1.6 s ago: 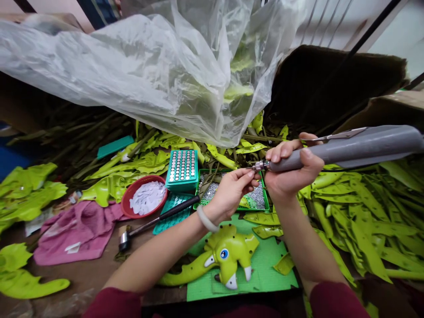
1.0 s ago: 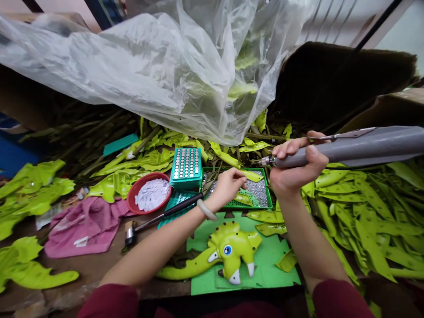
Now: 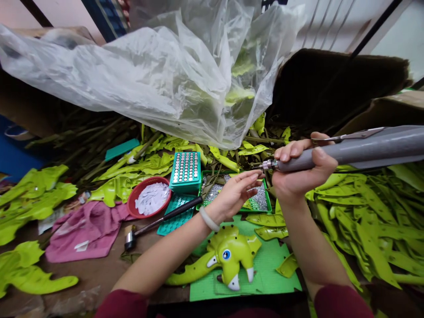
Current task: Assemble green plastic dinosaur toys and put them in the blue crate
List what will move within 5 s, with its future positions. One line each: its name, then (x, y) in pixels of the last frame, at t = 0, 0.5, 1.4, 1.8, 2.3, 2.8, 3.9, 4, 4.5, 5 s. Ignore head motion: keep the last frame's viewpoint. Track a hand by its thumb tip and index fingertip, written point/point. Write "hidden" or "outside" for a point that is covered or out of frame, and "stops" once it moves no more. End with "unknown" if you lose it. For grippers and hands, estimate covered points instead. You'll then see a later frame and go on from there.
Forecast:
grey electric screwdriver: (348, 152) (346, 161) (359, 153) (360, 153) (342, 149) (343, 145) (315, 190) (312, 188) (294, 177) (273, 178)
small lime green leaf-shaped piece: (246, 204) (246, 204) (246, 204) (246, 204) (244, 204) (227, 164) (215, 163) stops
left hand: (263, 179)/(263, 176) (261, 174)/(257, 175) (259, 169)/(266, 169) (262, 173)/(272, 171) (235, 200)/(238, 197) (239, 188)/(240, 168) (243, 194)/(244, 197) (237, 196)/(238, 197) (243, 220)/(248, 202) (230, 218)/(234, 208)
right hand: (316, 152)/(314, 139) (307, 160)/(310, 143) (322, 153)/(319, 140) (325, 155)/(323, 140) (338, 145)/(328, 135) (340, 144)/(325, 131) (281, 191)/(285, 177) (278, 191)/(283, 177) (268, 183)/(274, 173) (250, 182)/(256, 175)

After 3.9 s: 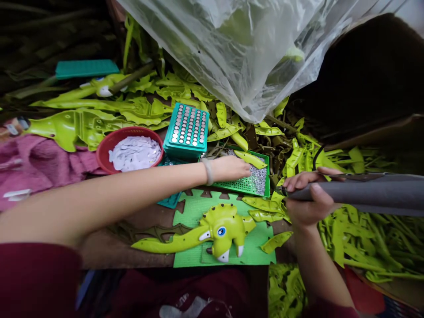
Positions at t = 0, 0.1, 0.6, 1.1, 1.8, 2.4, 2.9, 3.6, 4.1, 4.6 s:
grey electric screwdriver: (361, 193) (359, 190) (334, 172) (298, 166) (307, 195) (277, 232) (288, 168) (285, 163) (245, 263) (263, 252)
green dinosaur toy: (220, 230) (220, 230) (220, 230) (220, 230) (226, 228) (225, 228) (227, 228) (227, 226) stops
left hand: (244, 174)/(243, 177) (239, 174)/(238, 176) (241, 199)/(248, 183) (230, 196)/(235, 186) (200, 240)/(216, 224) (197, 242)/(217, 224) (200, 238)/(218, 224) (206, 239)/(208, 220) stops
right hand: (312, 184)/(320, 169) (308, 183)/(317, 169) (296, 171)/(305, 162) (267, 165)/(274, 158) (288, 191)/(293, 173) (247, 236)/(241, 213) (259, 169)/(263, 162) (261, 163)/(265, 157) (216, 279)/(212, 265) unknown

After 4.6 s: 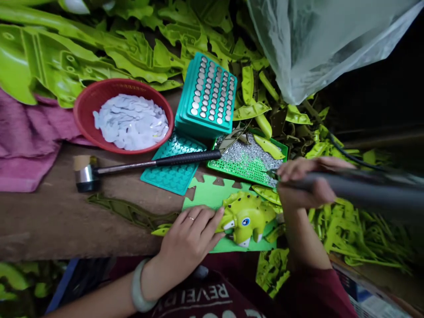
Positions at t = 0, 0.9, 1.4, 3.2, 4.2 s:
grey electric screwdriver: (333, 286) (381, 268) outside hidden (335, 162)
green dinosaur toy: (244, 219) (245, 212) (245, 216) (254, 213) (255, 214)
left hand: (223, 233)/(224, 212) (223, 227)/(231, 213) (224, 228)/(231, 214) (213, 232)/(216, 216) (214, 232)/(216, 216)

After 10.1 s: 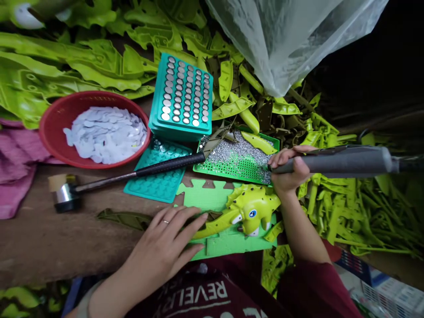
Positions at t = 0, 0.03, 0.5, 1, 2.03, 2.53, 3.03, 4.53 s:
grey electric screwdriver: (335, 162) (335, 161) (292, 240) hidden (341, 156) stops
green dinosaur toy: (251, 210) (251, 210) (254, 217) (246, 225) (227, 213) (222, 226) (171, 254) (178, 307)
dark olive slotted blade piece: hidden hidden hidden hidden hidden hidden (245, 251) (314, 309)
dark olive slotted strip: (132, 219) (132, 219) (132, 219) (132, 219) (113, 273) outside outside hidden
left hand: (199, 238)/(206, 219) (196, 238)/(202, 219) (196, 240)/(198, 219) (181, 242)/(185, 229) (198, 227)/(217, 207) (191, 237)/(206, 225) (123, 284)/(145, 261) outside

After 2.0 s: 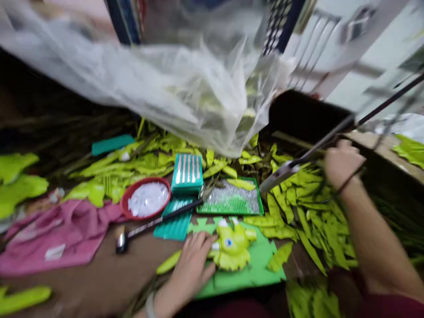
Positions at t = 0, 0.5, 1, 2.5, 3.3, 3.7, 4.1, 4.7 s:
green dinosaur toy: (229, 246) (225, 256) (185, 289) outside (176, 282) (177, 286) (180, 285) (179, 277)
dark olive slotted blade piece: hidden hidden (252, 285) (302, 308) (242, 264) (255, 242) (253, 249) (250, 247)
dark olive slotted strip: (147, 292) outside outside outside (90, 277) stops
short dark olive cover piece: hidden hidden hidden hidden hidden (258, 268) (220, 273) (213, 273)
left hand: (206, 261)/(218, 239) (200, 270)/(210, 253) outside/(166, 289) outside (190, 300)/(203, 289) (240, 274)/(244, 265) (207, 309)/(203, 271) (189, 299)/(200, 269)

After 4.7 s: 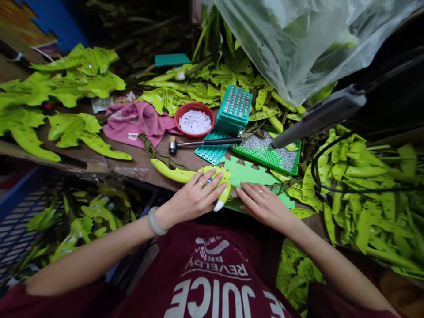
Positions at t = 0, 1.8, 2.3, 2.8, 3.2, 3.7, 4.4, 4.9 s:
green dinosaur toy: (211, 184) (196, 176) (196, 176) (191, 181) (187, 185) (186, 183) (189, 188) (189, 188)
dark olive slotted blade piece: (277, 189) (266, 193) (256, 193) (261, 211) (270, 218) (270, 217) (277, 225) (276, 227)
long lime green pod-shaped piece: hidden (366, 234) (290, 232) (264, 219) (269, 223) (270, 221) (275, 232) (273, 236)
left hand: (215, 199)/(229, 185) (240, 205)/(265, 199) (257, 220)/(272, 201) (225, 212)/(237, 204) (238, 228)/(232, 209) (234, 223)/(233, 207) (236, 227)/(238, 218) (236, 228)/(240, 217)
right hand: (248, 201)/(236, 190) (369, 243)/(363, 231) (283, 232)/(284, 215) (261, 223)/(256, 210) (267, 232)/(260, 220) (263, 230)/(258, 215) (264, 239)/(258, 240) (264, 235)/(253, 243)

